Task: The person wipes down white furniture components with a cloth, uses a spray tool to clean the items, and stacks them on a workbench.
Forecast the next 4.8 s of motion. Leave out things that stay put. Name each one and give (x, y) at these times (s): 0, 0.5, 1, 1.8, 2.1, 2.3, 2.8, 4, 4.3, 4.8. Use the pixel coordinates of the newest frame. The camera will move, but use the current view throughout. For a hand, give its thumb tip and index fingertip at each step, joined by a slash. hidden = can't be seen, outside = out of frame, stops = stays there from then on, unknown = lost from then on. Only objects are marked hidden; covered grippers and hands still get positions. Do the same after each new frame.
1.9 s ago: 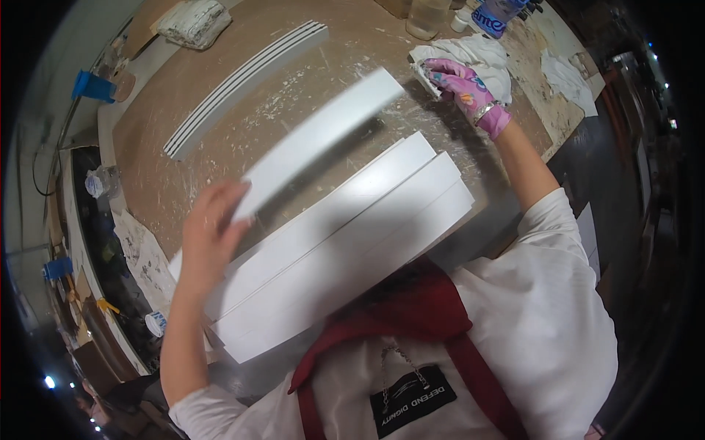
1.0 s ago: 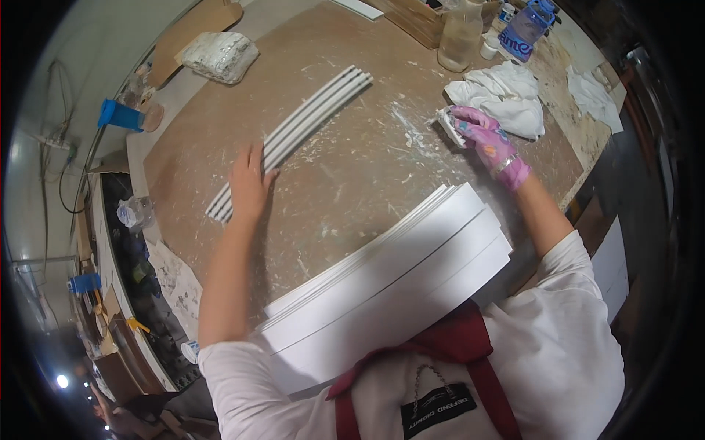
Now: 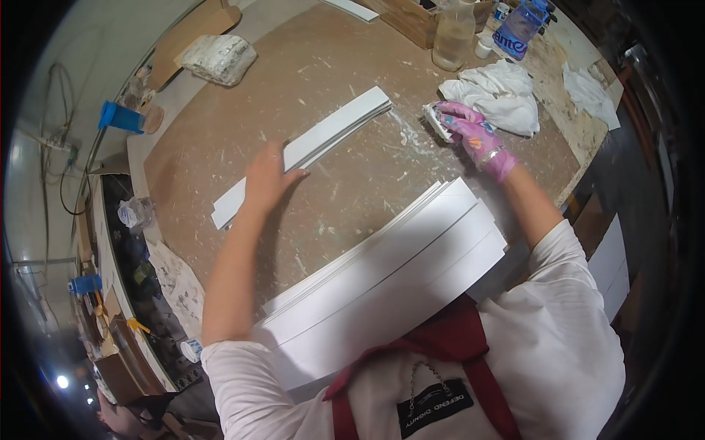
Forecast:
small bundle of white slats: (302, 150) (307, 156) (304, 177) (301, 172) (301, 161) (309, 161) (313, 159) (310, 162) (304, 177) (305, 162)
white wooden slat: hidden hidden hidden hidden (306, 149) (312, 152) (316, 153) (327, 145) (316, 162) (312, 156)
small sanding block: (437, 123) (387, 92) (247, 173) (301, 75) (395, 58) (398, 61) (419, 83) (228, 248) (215, 187) (465, 71)
left hand: (303, 171)/(283, 150) (314, 171)/(290, 160) (327, 165)/(305, 149) (319, 169)/(304, 149) (303, 149)/(300, 144) (311, 162)/(298, 147) (322, 171)/(304, 155) (333, 168)/(316, 143) (339, 157)/(319, 135) (287, 185)/(297, 184)
right hand: (444, 117)/(436, 107) (391, 93)/(391, 85) (255, 175)/(243, 168) (314, 71)/(298, 58) (399, 55)/(388, 41) (396, 57)/(390, 49) (413, 80)/(409, 79) (240, 240)/(230, 244) (223, 182)/(212, 181) (474, 72)/(461, 52)

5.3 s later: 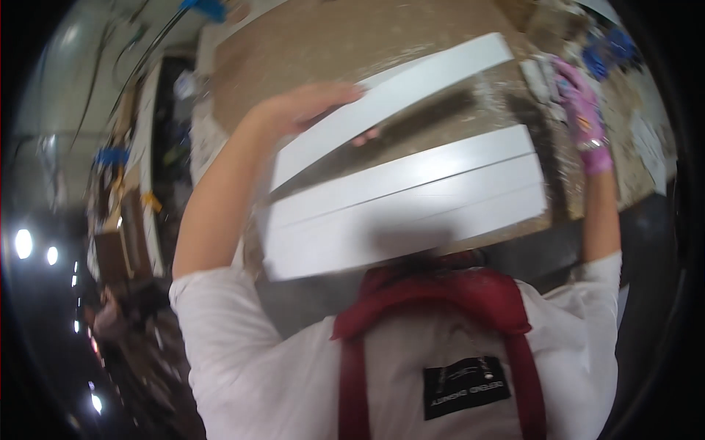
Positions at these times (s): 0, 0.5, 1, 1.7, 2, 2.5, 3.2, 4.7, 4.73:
small bundle of white slats: (380, 78) (380, 78) (380, 78) (387, 81) (381, 95) (384, 93) (382, 85) (391, 78) (392, 78)
white wooden slat: (380, 104) (392, 122) (400, 182) (410, 200) (410, 200) (410, 200) (410, 200) hidden hidden
small sanding block: (544, 79) (549, 89) (533, 84) (489, 51) (289, 107) (281, 113) (382, 15) (506, 81) (510, 78)
left hand: (360, 91)/(374, 108) (364, 147)/(364, 139) (392, 162)/(396, 124) (396, 91)/(386, 69) (396, 81)/(395, 67) (405, 78)/(406, 62) (394, 73)/(394, 67) (399, 87)/(389, 64) (400, 86)/(390, 64)
right hand: (562, 81)/(552, 60) (564, 91)/(558, 72) (541, 82)/(534, 71) (491, 53)/(482, 42) (308, 101)/(295, 101) (287, 110)/(278, 111) (386, 15)/(376, 6) (503, 67)/(500, 59) (510, 67)/(506, 57)

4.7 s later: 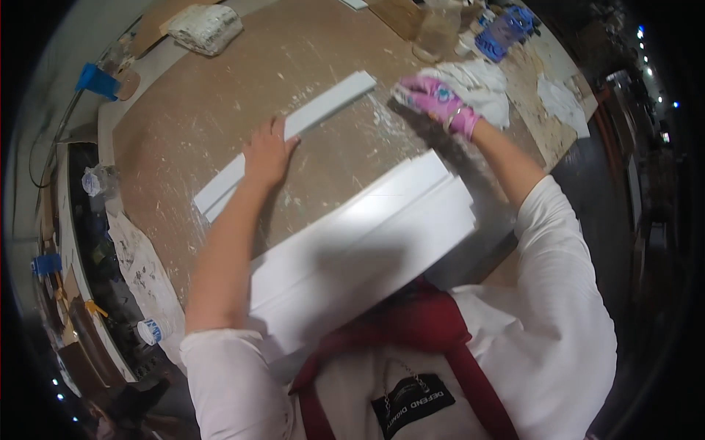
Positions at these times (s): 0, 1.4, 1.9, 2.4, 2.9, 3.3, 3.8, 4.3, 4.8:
small bundle of white slats: (285, 132) (281, 143) (276, 158) (264, 129) (268, 130) (280, 140) (279, 144) (293, 141) (282, 137)
small sanding block: (404, 98) (354, 84) (197, 194) (374, 24) (351, 73) (256, 99) (192, 161) (147, 267) (147, 267)
white wiping cloth: (474, 90) (474, 90) (474, 90) (474, 90) (474, 90) (474, 90) (474, 90) (474, 90) (452, 93)
left hand: (295, 140)/(280, 118) (275, 151)/(271, 141) (304, 135)/(301, 124) (253, 134)/(251, 130) (264, 151)/(258, 129) (275, 142)/(274, 138) (297, 127)/(295, 117) (302, 137)/(302, 125) (273, 154)/(268, 142)
right hand: (402, 88)/(396, 77) (362, 82)/(350, 72) (200, 193)/(196, 196) (379, 22)/(368, 12) (352, 72)/(350, 66) (263, 94)/(246, 89) (188, 159)/(186, 154) (154, 233)/(143, 211) (449, 78)/(439, 56)

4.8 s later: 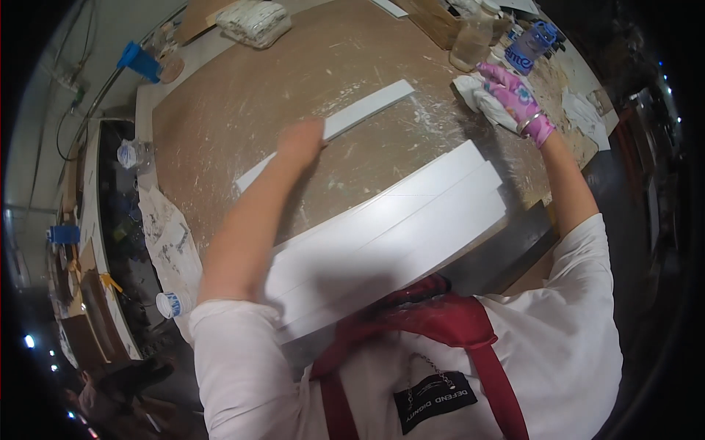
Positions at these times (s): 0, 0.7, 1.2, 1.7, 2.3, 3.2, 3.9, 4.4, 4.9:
small bundle of white slats: (327, 128) (359, 222) (344, 242) (344, 242) (344, 242) (344, 242) hidden hidden hidden
large stack of white slats: (377, 240) (377, 240) (377, 240) (377, 240) (377, 240) (377, 240) (384, 257) stops
white wiping cloth: (487, 99) (482, 76) (186, 148) (278, 160) (272, 190) (261, 130) (491, 142) (349, 102) (411, 126)
left hand: (320, 141)/(316, 129) (348, 285)/(339, 245) (376, 284)/(355, 231) (373, 273)/(357, 228) (375, 281)/(359, 235) (358, 303)/(345, 240) (335, 217)/(334, 213) (337, 219)/(331, 223) (332, 222)/(329, 222)
right hand: (485, 83)/(476, 63) (491, 80)/(488, 67) (182, 133)/(188, 140) (263, 188)/(269, 185) (258, 181)/(256, 183) (270, 114)/(252, 107) (486, 166)/(476, 150) (379, 110)/(355, 105) (465, 148)/(452, 148)

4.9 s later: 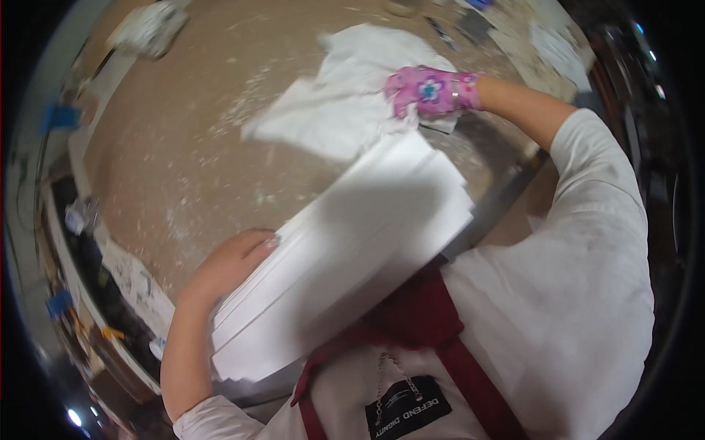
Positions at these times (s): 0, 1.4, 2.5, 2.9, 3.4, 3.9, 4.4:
large stack of white slats: (344, 258) (329, 253) (307, 250) stops
white wiping cloth: (347, 93) (262, 50) (525, 118) outside (93, 277) (375, 15) (472, 73)
left hand: (271, 246)/(271, 239) (268, 250)/(271, 239) (497, 159)/(467, 75) outside unknown
right hand: (418, 110)/(401, 113) (263, 79)/(253, 71) (552, 148)/(561, 119) (517, 103)/(505, 67) (414, 261)/(377, 234) outside (481, 85)/(470, 64)

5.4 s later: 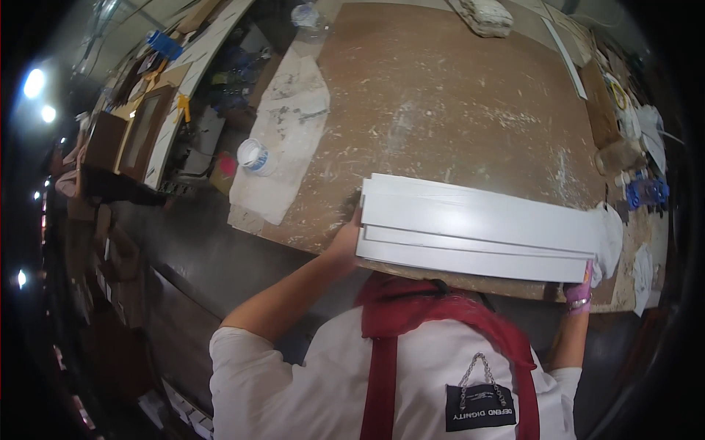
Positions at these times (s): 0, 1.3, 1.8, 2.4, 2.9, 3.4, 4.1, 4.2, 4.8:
small sanding block: hidden (311, 110) (311, 110) (311, 110) (311, 110) (311, 110) (311, 110) (311, 110) (327, 112)
yellow air blow gun: (184, 106) (184, 106) (186, 107) (147, 245) (367, 321) (313, 300) (322, 269) (324, 267) (350, 201)
stained off-white rag: (282, 132) (282, 132) (282, 132) (282, 132) (282, 132) (273, 140) (276, 139) (276, 139) (292, 146)
left hand: (370, 205)/(387, 210) (179, 87)/(170, 93) (177, 89)/(184, 89) (142, 180)/(139, 193) (287, 236)/(300, 222) (275, 200)/(278, 193) (279, 207)/(285, 200) (279, 206)/(287, 200) (323, 135)/(338, 99)
right hand: (588, 261)/(579, 249) (396, 282)/(407, 285) (392, 280)/(413, 290) (257, 297)/(290, 257) (334, 328)/(354, 314) (294, 304)/(316, 299) (301, 267)/(319, 274) (302, 264)/(320, 272) (317, 193)/(335, 212)

